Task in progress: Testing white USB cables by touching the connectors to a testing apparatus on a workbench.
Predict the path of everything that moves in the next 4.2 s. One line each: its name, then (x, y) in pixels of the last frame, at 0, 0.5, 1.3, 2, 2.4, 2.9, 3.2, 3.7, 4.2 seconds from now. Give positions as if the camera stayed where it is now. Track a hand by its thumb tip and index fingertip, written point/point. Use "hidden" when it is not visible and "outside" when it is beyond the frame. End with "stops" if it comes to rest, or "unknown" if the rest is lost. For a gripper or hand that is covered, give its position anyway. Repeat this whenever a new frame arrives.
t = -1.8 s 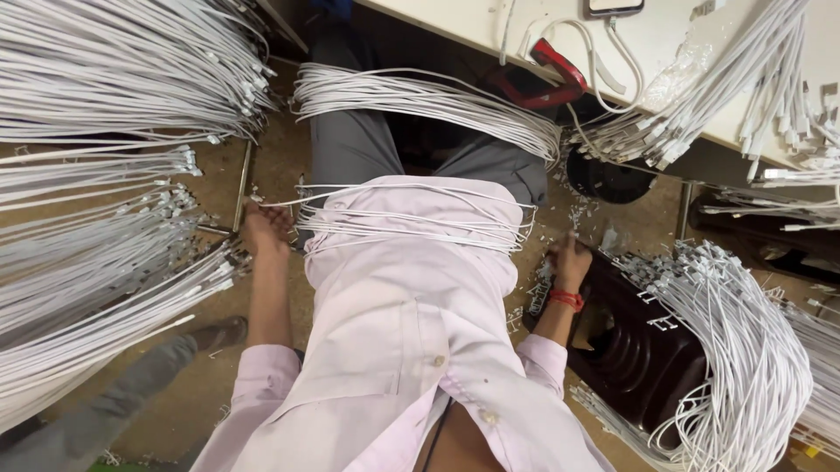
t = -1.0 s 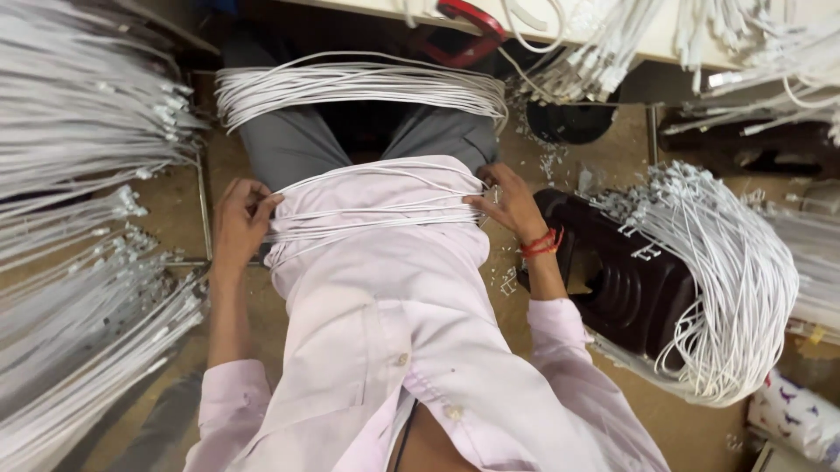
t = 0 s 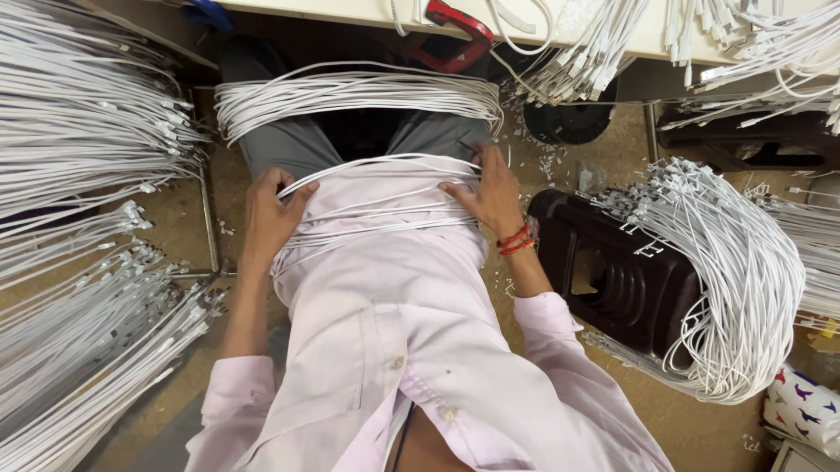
white USB cable: (381, 210) (381, 210) (378, 207) (371, 210) (372, 195) (366, 200) (367, 182) (376, 221) (380, 173)
small bunch of white USB cables: (381, 159) (377, 152) (342, 165) stops
left hand: (315, 185)/(291, 192) (295, 181)/(265, 175) (333, 216)/(324, 209) (345, 228)/(324, 221) (294, 226)/(270, 242) (282, 230)/(258, 243) (263, 228)/(243, 247) (262, 217)/(237, 223) (264, 202)/(246, 209)
right hand: (441, 183)/(471, 150) (496, 143)/(503, 150) (420, 203)/(421, 193) (413, 206)/(420, 199) (450, 200)/(460, 197) (456, 195)/(462, 192) (475, 187)/(490, 189) (502, 211)/(510, 195) (502, 198)/(513, 194)

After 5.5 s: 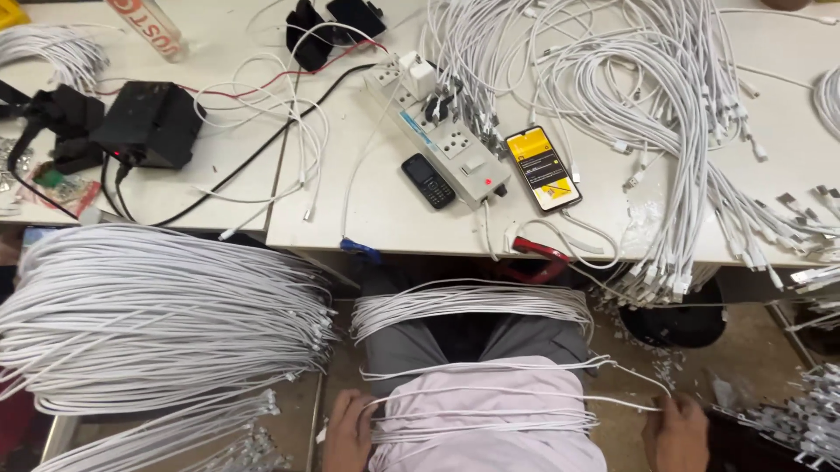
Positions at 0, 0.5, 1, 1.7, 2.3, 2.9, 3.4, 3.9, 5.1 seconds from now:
white USB cable: (496, 389) (495, 409) (477, 435) (463, 439) (428, 445) (425, 439) (426, 435) (424, 433) (424, 423)
left hand: (372, 409)/(373, 401) (330, 425)/(327, 405) (248, 421)/(245, 413) (311, 328)/(314, 311) (357, 295)/(367, 296) (339, 273)/(355, 274) (336, 266)/(359, 274) (333, 257)/(353, 268) (336, 273)/(360, 286)
right hand: (653, 412)/(658, 397) (740, 413)/(740, 398) (790, 426)/(756, 409) (663, 325)/(626, 317) (514, 314)/(494, 311) (516, 314)/(498, 312) (512, 315)/(495, 315) (510, 316)/(493, 316) (510, 267)/(496, 279)

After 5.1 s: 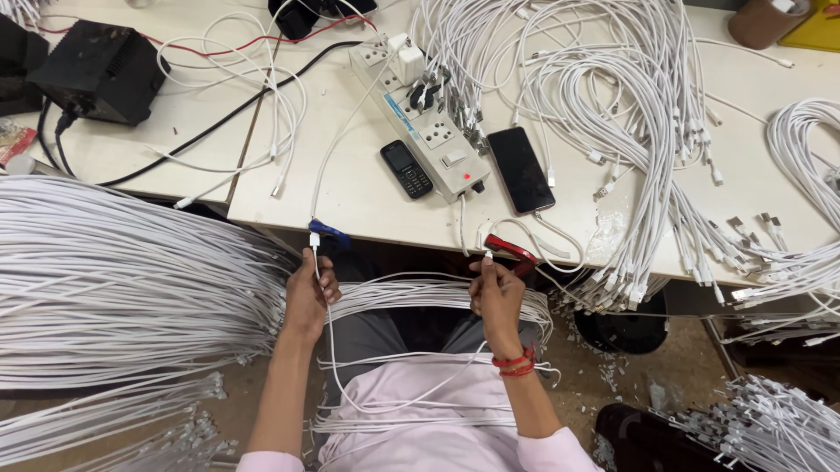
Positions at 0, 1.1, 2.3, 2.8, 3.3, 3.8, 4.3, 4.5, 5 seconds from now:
white USB cable: (387, 409) (387, 418) stops
left hand: (304, 251)/(329, 267) (312, 306)/(333, 320) (316, 311)/(339, 325) (305, 285)/(337, 301) (310, 261)/(330, 266) stops
right hand: (485, 258)/(469, 269) (481, 280)/(465, 293) (475, 318)/(472, 325) (480, 295)/(469, 301) (491, 274)/(472, 289) (492, 274)/(477, 297) stops

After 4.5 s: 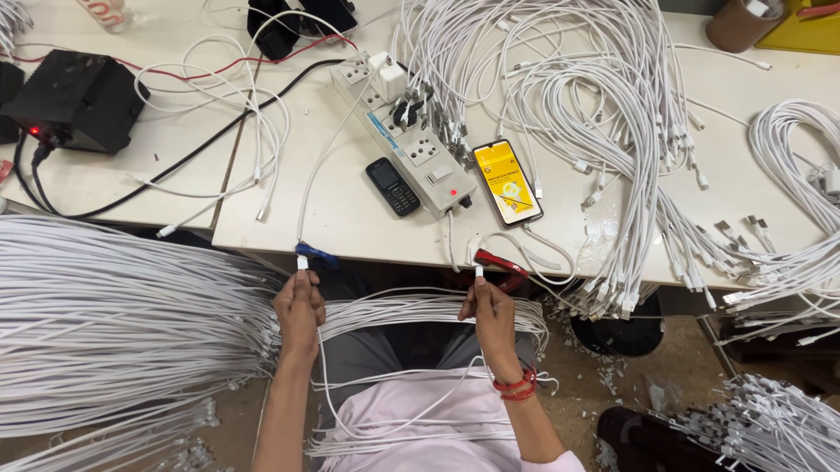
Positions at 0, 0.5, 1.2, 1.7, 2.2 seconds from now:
white USB cable: (385, 437) (384, 430) (397, 422) stops
left hand: (301, 272)/(318, 284) (304, 273)/(321, 283) (429, 264)/(412, 224) stops
right hand: (482, 278)/(468, 302) (482, 279)/(466, 301) (435, 286)/(453, 234) stops

